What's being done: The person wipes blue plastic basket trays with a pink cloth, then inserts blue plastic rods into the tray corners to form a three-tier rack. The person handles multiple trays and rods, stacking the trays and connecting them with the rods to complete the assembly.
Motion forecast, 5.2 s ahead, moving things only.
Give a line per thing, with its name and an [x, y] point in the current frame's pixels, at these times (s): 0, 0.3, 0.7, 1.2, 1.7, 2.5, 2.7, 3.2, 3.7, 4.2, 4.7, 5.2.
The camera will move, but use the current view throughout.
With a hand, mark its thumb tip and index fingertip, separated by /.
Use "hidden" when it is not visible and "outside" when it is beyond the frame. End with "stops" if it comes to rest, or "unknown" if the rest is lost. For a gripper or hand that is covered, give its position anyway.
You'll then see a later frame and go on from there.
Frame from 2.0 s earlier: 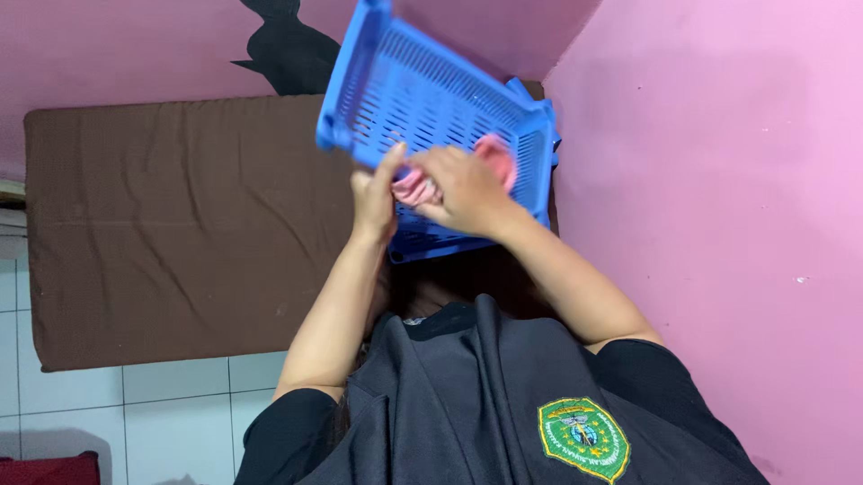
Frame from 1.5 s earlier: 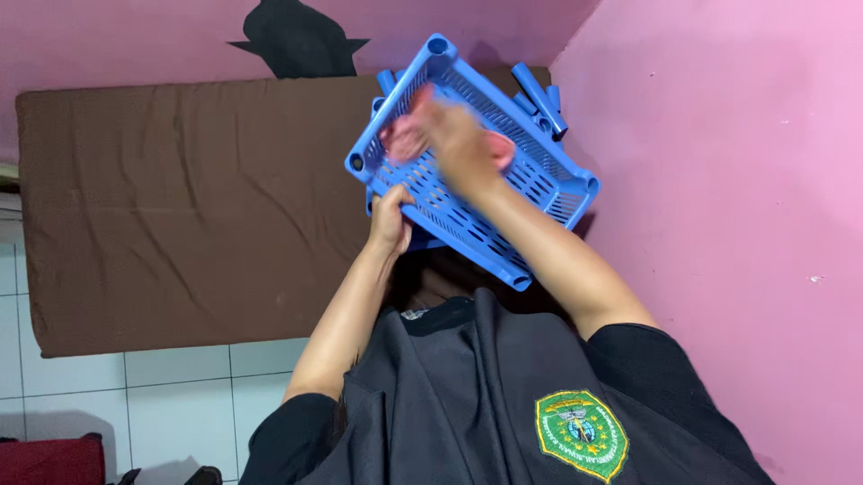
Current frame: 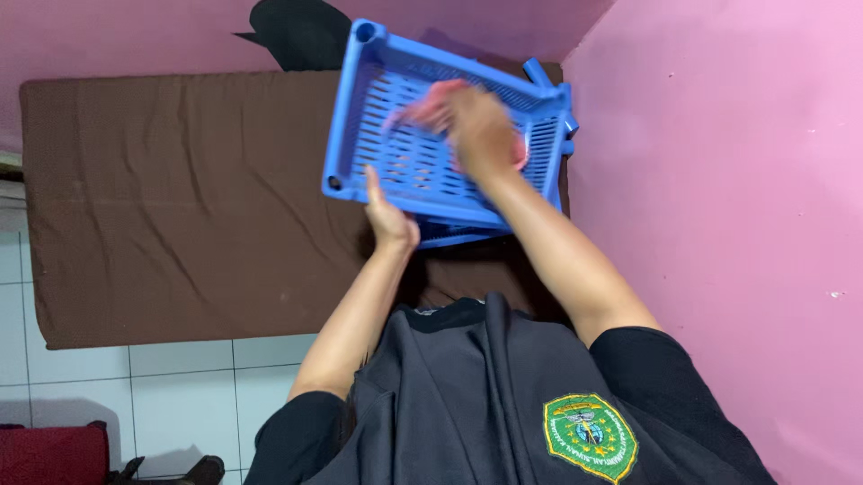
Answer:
blue plastic basket tray: [448, 131] [463, 140] [447, 134] [421, 124] [406, 121] [434, 130] [403, 115] [402, 118] [115, 192] [230, 144] [190, 157] [362, 134]
blue plastic basket tray: [465, 230] [465, 230] [465, 230] [465, 230] [465, 230] [465, 230] [465, 230] [465, 230] [465, 230] [432, 145] [293, 113] [219, 175]
blue plastic basket tray: [458, 241] [458, 241] [458, 241] [458, 241] [458, 241] [458, 241] [458, 241] [458, 241] [458, 241] [458, 241] [458, 241] [480, 188]
pink cloth: [452, 119] [423, 111] [435, 141] [450, 77] [424, 143] [401, 170] [442, 150] [410, 172] [344, 164] [372, 160] stops
left hand: [373, 166]/[395, 152] [398, 175]/[404, 166] [382, 181]/[382, 164] [372, 186]/[378, 164] [361, 182]/[366, 164] [374, 182]/[380, 170] [358, 177]/[364, 152] [344, 175]/[350, 156] [168, 257]/[162, 226] [238, 220]/[243, 185] [210, 238]/[213, 201] [314, 195]/[335, 174]
right hand: [442, 128]/[434, 110] [411, 143]/[399, 129] [410, 139]/[404, 134] [450, 100]/[434, 58] [427, 150]/[418, 134] [428, 169]/[414, 166] [435, 162]/[430, 155] [394, 194]/[380, 186] [343, 177]/[327, 149] [439, 204]/[423, 190] [323, 195]/[307, 176] [505, 153]/[511, 118]

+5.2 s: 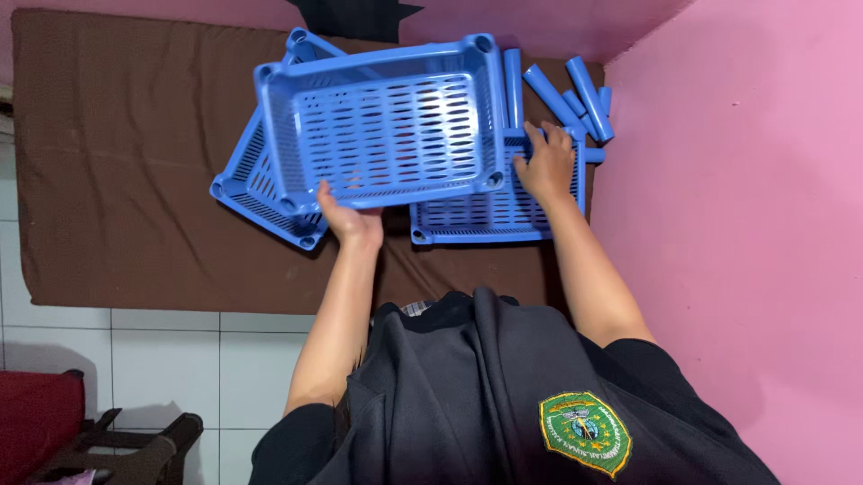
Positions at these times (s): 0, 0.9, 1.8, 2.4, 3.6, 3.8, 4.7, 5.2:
blue plastic basket tray: [382, 128] [170, 81] [507, 176] [498, 189] [489, 189] stops
blue plastic basket tray: [496, 195] [371, 132] [261, 137] stops
blue plastic rod: [512, 88] [512, 88] [512, 88] [512, 88] [398, 149] [398, 142] [399, 139] [405, 121]
left hand: [321, 184]/[343, 163] [179, 182]/[196, 134] [422, 187]/[405, 176] [417, 184]/[399, 164] [404, 170]/[397, 153] [404, 169]/[398, 156] [402, 170]/[392, 137] [404, 173]/[392, 142]
right hand: [519, 159]/[529, 124] [446, 100]/[464, 82] [577, 165]/[559, 166] [533, 107]/[539, 91] [407, 146]/[400, 135] [408, 146]/[402, 134] [410, 147]/[404, 136] [426, 140]/[407, 114]

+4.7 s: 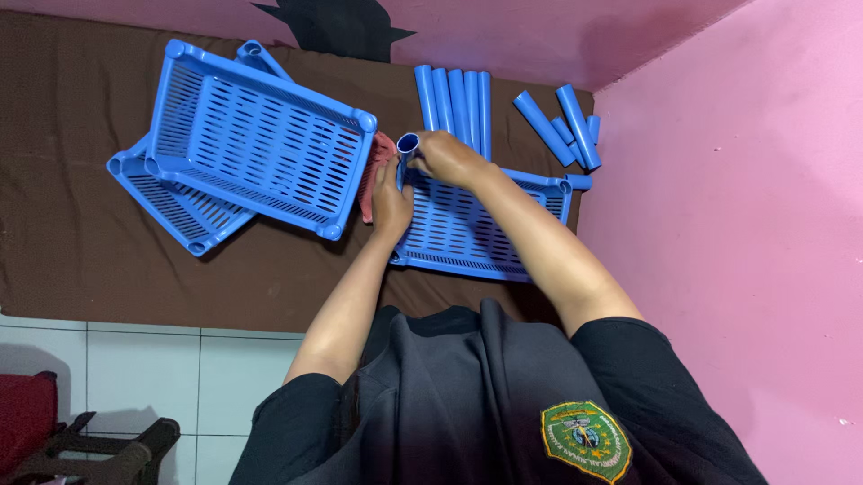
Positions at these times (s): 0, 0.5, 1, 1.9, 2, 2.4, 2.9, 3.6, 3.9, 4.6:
blue plastic rod: [407, 152] [416, 135] stops
blue plastic rod: [484, 113] [484, 113] [538, 109] [615, 150] [611, 147] [604, 148] [594, 144] stops
blue plastic rod: [543, 128] [543, 128] [543, 128] [543, 128] [543, 128] [543, 128] [543, 128] [630, 176] [602, 247] [571, 251]
left hand: [404, 186]/[397, 153] [405, 190]/[396, 158] [454, 196]/[450, 175] [489, 237]/[489, 160] [489, 237]/[489, 161] [486, 239]/[488, 162] [481, 235]/[482, 161] [490, 226]/[487, 170] [502, 262]/[510, 211] [506, 255]/[512, 217]
right hand: [414, 164]/[409, 153] [430, 159]/[414, 133] [517, 122]/[520, 117] [571, 150]/[583, 150] [568, 150]/[578, 150] [559, 158]/[571, 157] [555, 171]/[561, 152] [581, 180]/[591, 174] [559, 244]/[566, 233] [543, 253]/[550, 239]

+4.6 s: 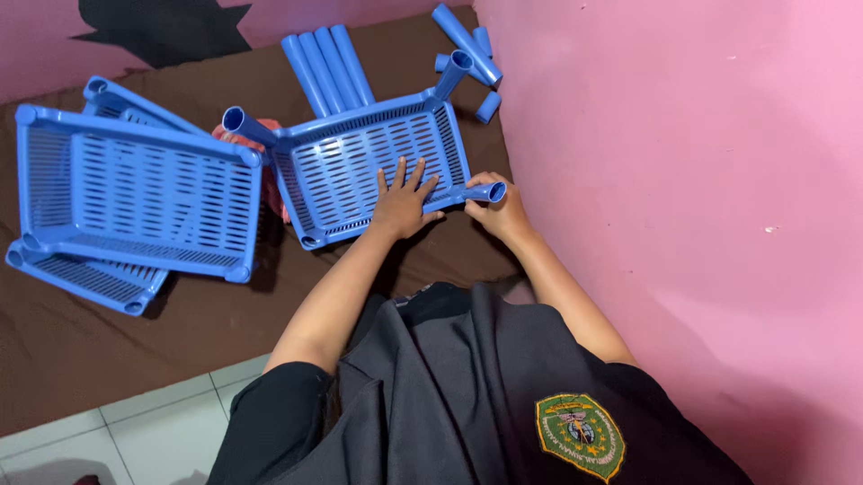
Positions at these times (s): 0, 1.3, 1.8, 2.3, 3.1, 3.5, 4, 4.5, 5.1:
blue plastic basket tray: [369, 170] [378, 179] [397, 181] [397, 182] [379, 169] stops
blue plastic basket tray: [111, 269] [111, 269] [111, 269] [111, 269] [156, 157] [144, 167] [343, 31] [415, 140] [415, 130]
blue plastic basket tray: [140, 194] [140, 194] [140, 194] [140, 194] [28, 236] outside [106, 163] [137, 185] [137, 185]
blue plastic rod: [252, 128] [274, 132] [307, 113] [308, 119] [316, 110] [316, 110] hidden hidden hidden
blue plastic rod: [452, 77] [452, 95] [485, 110] [489, 107] [485, 99] [485, 99] hidden hidden hidden
blue plastic rod: [475, 194] [486, 205] [503, 217] [507, 216] hidden hidden [473, 201] hidden hidden
blue plastic rod: [467, 43] [336, 180] [326, 233] [331, 235] [310, 222] [310, 222] [310, 222] hidden hidden
left hand: [441, 216]/[435, 175] [317, 243]/[318, 237] [331, 233]/[333, 226] [310, 221]/[310, 219] [199, 253]/[195, 237] [140, 274]/[130, 258] [227, 205]/[217, 182] [318, 166]/[302, 119] [337, 223]/[315, 207]
right hand: [470, 203]/[471, 186] [334, 213]/[339, 199] [326, 236]/[336, 221] [365, 242]/[353, 230] [233, 166]/[199, 157] [215, 175]/[204, 158] [456, 111]/[445, 99] [481, 200]/[475, 184] [464, 201]/[447, 197]

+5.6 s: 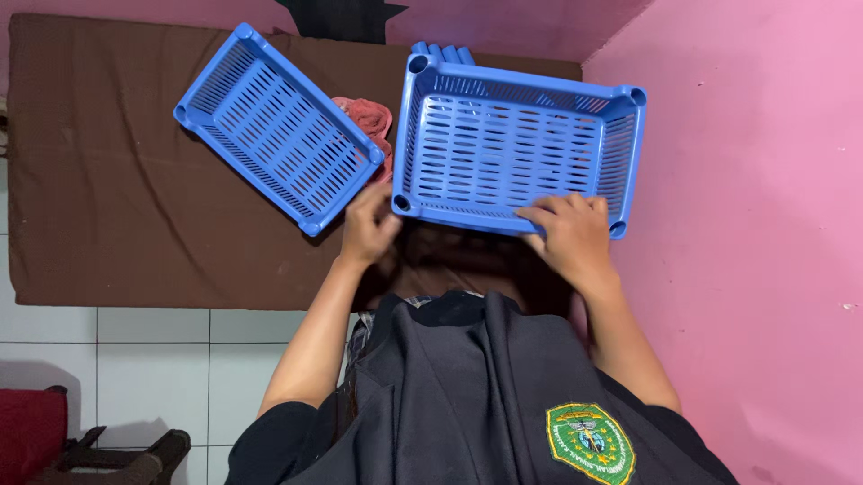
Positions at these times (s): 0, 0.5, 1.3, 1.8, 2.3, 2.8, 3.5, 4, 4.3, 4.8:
blue plastic basket tray: hidden hidden hidden hidden hidden hidden hidden hidden [501, 186] [499, 159]
blue plastic basket tray: [516, 145] [500, 154] [510, 140] [503, 144] [505, 145] [491, 180] [493, 174] [491, 127] [468, 102] [414, 98]
blue plastic rod: hidden hidden hidden hidden hidden hidden hidden hidden [579, 116] [498, 106]
left hand: [396, 209]/[397, 191] [411, 98]/[409, 76] [412, 102]/[407, 75] [437, 83]/[434, 57] [458, 94]/[470, 72] [531, 91]/[553, 75] [537, 66]/[552, 54] [528, 202]/[566, 170] [502, 154]/[538, 104] [451, 90]/[449, 70]
right hand: [528, 228]/[523, 207] [416, 94]/[408, 60] [418, 101]/[413, 70] [583, 94]/[595, 82] [583, 94]/[596, 88] [558, 90]/[569, 71] [552, 83]/[582, 65] [610, 176]/[590, 158] [557, 141]/[581, 108] [493, 135]/[511, 86]

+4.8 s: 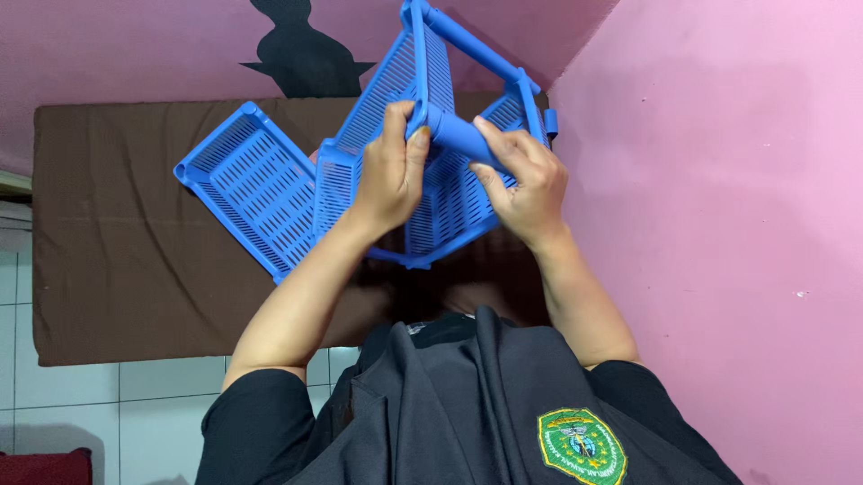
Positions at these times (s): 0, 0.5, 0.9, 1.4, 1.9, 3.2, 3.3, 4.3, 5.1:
blue plastic basket tray: [475, 189] [493, 133] [477, 177] [447, 141] [429, 141] [470, 173] [472, 176] [391, 117] [380, 128]
blue plastic basket tray: [382, 141] [370, 124] [378, 165] [343, 150] [333, 153] [362, 136] [368, 136] [278, 159] [275, 169]
blue plastic rod: hidden hidden [381, 73] [360, 50] [374, 32] [433, 242] [435, 245] hidden hidden
blue plastic rod: [472, 47] [487, 31] [463, 124] [449, 192] [426, 254] hidden hidden [328, 93] [304, 106]
blue plastic rod: [469, 140] [475, 219] [442, 257] [416, 262] hidden hidden hidden [256, 54] [280, 57]
blue plastic rod: [386, 255] hidden hidden hidden [361, 67] [476, 98] [479, 103] [396, 211] [335, 249]
left hand: [423, 129]/[420, 111] [427, 226]/[413, 210] [337, 180]/[353, 112] [412, 184]/[410, 129] [368, 161]/[351, 116] [419, 179]/[420, 103] [427, 185]/[434, 111] [409, 225]/[396, 188] [426, 211]/[397, 177]
right hand: [470, 166]/[480, 121] [508, 117]/[536, 56] [484, 123]/[490, 124] [442, 174]/[474, 187] [449, 180]/[455, 135] [481, 117]/[502, 73] [472, 116]/[481, 92] [403, 209]/[401, 172] [495, 154]/[499, 132]

